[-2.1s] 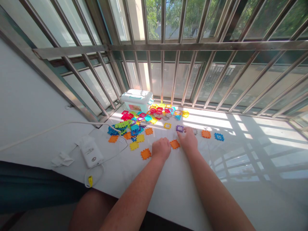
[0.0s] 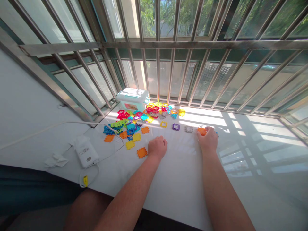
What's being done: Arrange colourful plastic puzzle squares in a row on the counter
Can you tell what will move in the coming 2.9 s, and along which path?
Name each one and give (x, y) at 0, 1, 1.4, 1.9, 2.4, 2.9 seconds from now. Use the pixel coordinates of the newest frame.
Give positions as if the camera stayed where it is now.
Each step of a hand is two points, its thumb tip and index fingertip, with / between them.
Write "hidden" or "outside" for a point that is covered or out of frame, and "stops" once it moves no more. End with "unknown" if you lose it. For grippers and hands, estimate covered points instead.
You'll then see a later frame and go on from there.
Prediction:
yellow puzzle square: (137, 137) (137, 137) (137, 137) (137, 137) (135, 138) (150, 126)
right hand: (198, 131)/(205, 129) (187, 130)/(190, 127) (140, 144)/(141, 135) (138, 143)/(138, 136) (136, 143)/(136, 136) (149, 131)/(153, 125)

